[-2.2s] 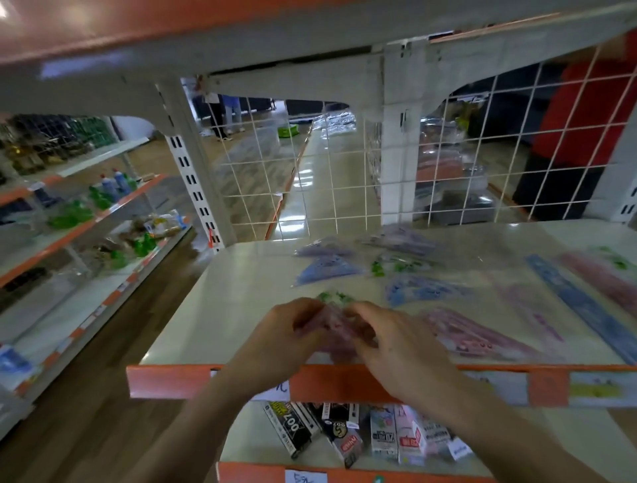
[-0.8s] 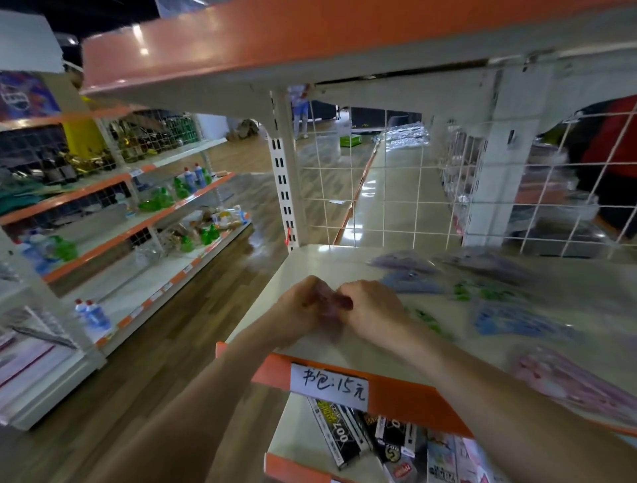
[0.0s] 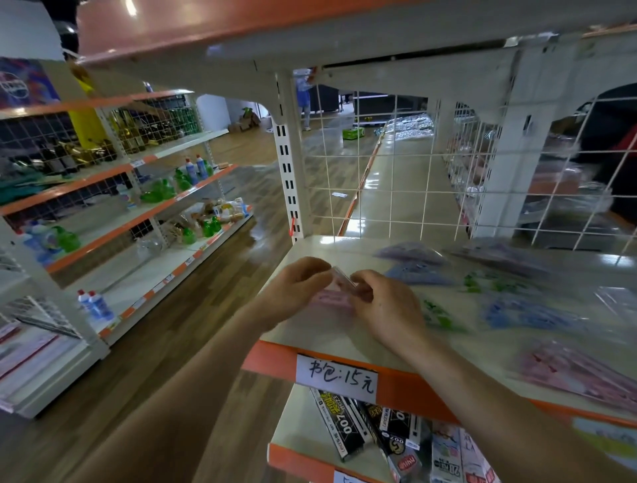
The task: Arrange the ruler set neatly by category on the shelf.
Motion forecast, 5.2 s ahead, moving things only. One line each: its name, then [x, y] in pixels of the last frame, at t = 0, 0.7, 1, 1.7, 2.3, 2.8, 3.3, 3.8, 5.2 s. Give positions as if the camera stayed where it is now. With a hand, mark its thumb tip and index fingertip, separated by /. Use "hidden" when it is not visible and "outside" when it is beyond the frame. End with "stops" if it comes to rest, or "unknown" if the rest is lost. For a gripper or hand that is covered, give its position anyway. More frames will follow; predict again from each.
small pink triangle rulers: [336, 290] [311, 286] [318, 284] [321, 280] [369, 278] stops
small green triangle rulers: [436, 316] [436, 316] [436, 316] [436, 316] [430, 301] [428, 295] [421, 274] [412, 285] [405, 295]
left hand: [333, 273]/[337, 277] [319, 268]/[311, 271] [320, 282]/[312, 278] [308, 299]/[316, 265] [430, 316]/[415, 293] [417, 305]/[410, 289] [386, 258]/[392, 252] [386, 283]/[392, 272] [391, 308]/[387, 294]
right hand: [344, 289]/[346, 273] [330, 290]/[339, 284] [338, 296]/[337, 279] [340, 292]/[337, 277] [416, 324]/[425, 300] [425, 302]/[434, 300] [436, 267]/[453, 279] [426, 282]/[452, 291] [416, 305]/[413, 297]

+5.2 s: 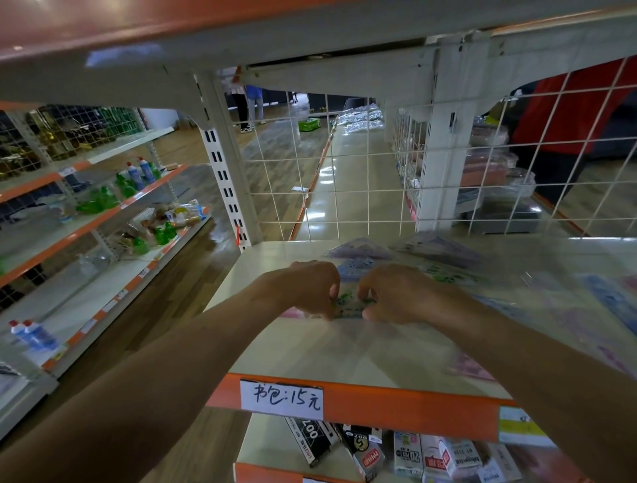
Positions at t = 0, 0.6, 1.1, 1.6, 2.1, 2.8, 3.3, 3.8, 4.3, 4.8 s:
small blue triangle rulers: [355, 269] [364, 261] [359, 260] [368, 270] [360, 334] [291, 336] [319, 340] [250, 352] [237, 354] [236, 349]
left hand: [338, 314]/[336, 299] [356, 284]/[343, 262] [357, 280]/[341, 264] [353, 269]/[355, 261] [349, 337]/[345, 329] [276, 330]/[290, 329] [322, 316]/[322, 325] [242, 331]/[251, 322] [241, 328]/[245, 318] [226, 348]/[240, 324]
right hand: [361, 309]/[360, 300] [365, 276]/[378, 254] [365, 279]/[375, 268] [376, 282]/[406, 288] [360, 340]/[383, 347] [308, 330]/[296, 307] [333, 344]/[320, 333] [262, 339]/[264, 324] [250, 342]/[260, 349] [258, 349]/[257, 341]

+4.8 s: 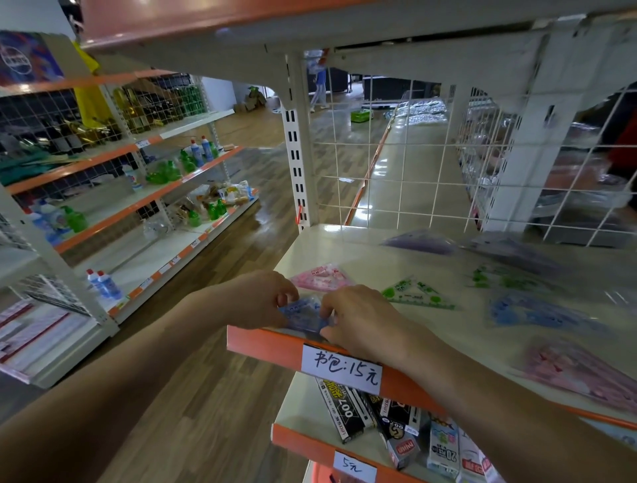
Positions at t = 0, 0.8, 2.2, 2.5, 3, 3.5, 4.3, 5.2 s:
small blue triangle rulers: [306, 315] [306, 311] [320, 312] stops
small purple triangle rulers: [420, 242] [420, 242] [419, 243] [448, 251] [472, 339] [474, 336] [440, 329] [431, 334]
left hand: [290, 315]/[302, 296] [287, 315]/[298, 285] [413, 248]/[402, 235] [429, 247]/[435, 243] [481, 309]/[465, 311] [462, 310]/[459, 311] [417, 311]/[409, 316] [405, 336]/[412, 311]
right hand: [322, 320]/[319, 313] [324, 312]/[322, 307] [417, 243]/[424, 238] [443, 254]/[450, 248] [448, 339]/[448, 324] [461, 326]/[454, 322] [440, 326]/[445, 296] [440, 345]/[430, 324]

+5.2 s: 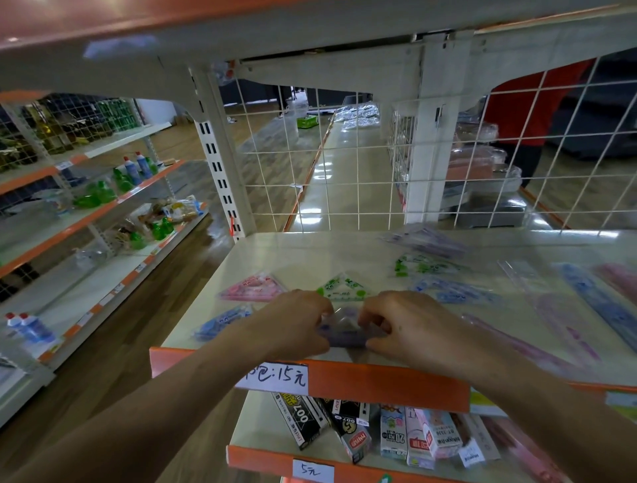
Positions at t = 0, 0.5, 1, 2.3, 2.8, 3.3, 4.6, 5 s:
small purple triangle rulers: [345, 328] [343, 329] [367, 336] stops
long pink triangle rulers: [508, 341] [508, 341] [508, 341] [502, 314] [512, 331] [505, 331] [470, 341] [470, 339]
left hand: [330, 333]/[337, 307] [325, 334]/[326, 320] [387, 287]/[388, 258] [482, 310]/[488, 303] [519, 294]/[497, 288] [496, 314]/[508, 309] [456, 307]/[447, 301] [450, 361]/[439, 313]
right hand: [359, 336]/[350, 317] [356, 339]/[350, 324] [457, 275]/[441, 268] [500, 325]/[522, 324] [510, 326]/[506, 331] [494, 329]/[487, 324] [490, 349]/[467, 315] [478, 350]/[468, 326]

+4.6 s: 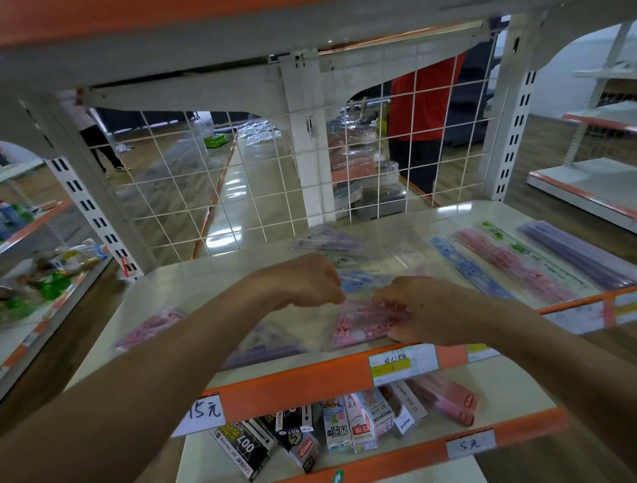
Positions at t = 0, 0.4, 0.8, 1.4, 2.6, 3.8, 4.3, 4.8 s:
long pink triangle rulers: [366, 323] [367, 321] [366, 322] [368, 313] [394, 313] [372, 304] [377, 313] [364, 319]
left hand: [350, 296]/[345, 292] [354, 346]/[342, 304] [369, 320]/[340, 315] [362, 324]/[350, 312] [372, 275]/[369, 285] [350, 301]/[344, 317] [375, 307]/[352, 265] [345, 298]/[351, 296]
right hand: [381, 325]/[362, 300] [373, 329]/[366, 310] [377, 329]/[376, 311] [375, 331]/[371, 311] [382, 309]/[367, 303] [377, 303]/[368, 299] [402, 351]/[394, 307] [373, 298]/[366, 308]

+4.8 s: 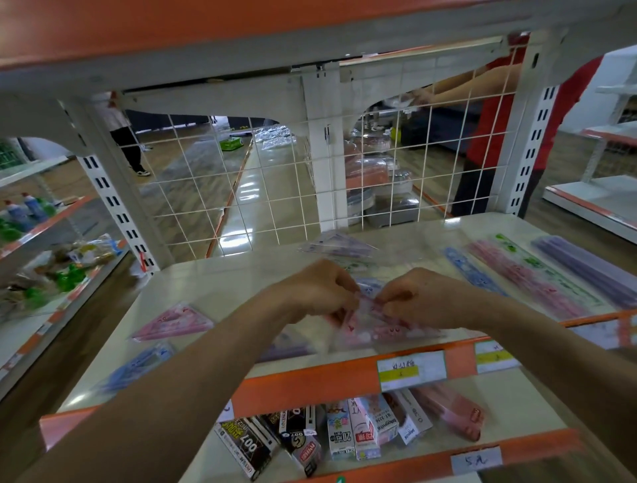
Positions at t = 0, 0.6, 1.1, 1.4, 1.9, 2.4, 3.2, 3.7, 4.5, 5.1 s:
long blue triangle rulers: [368, 287] [368, 287] [368, 287] [368, 287] [355, 285] [352, 282] [351, 281] [356, 267] [361, 275] [363, 277]
left hand: [356, 302]/[361, 300] [347, 316]/[347, 313] [367, 333]/[364, 292] [363, 343]/[364, 304] [335, 280]/[317, 282] [352, 295]/[338, 271] [354, 296]/[337, 288] [350, 277]/[343, 273] [355, 259]/[354, 275] [352, 273]/[349, 276]
right hand: [383, 303]/[376, 313] [381, 333]/[366, 306] [380, 331]/[370, 316] [384, 333]/[371, 318] [386, 283]/[379, 277] [366, 293]/[369, 277] [366, 300]/[372, 285] [372, 290]/[378, 281] [382, 274]/[377, 275] [382, 295]/[373, 273]

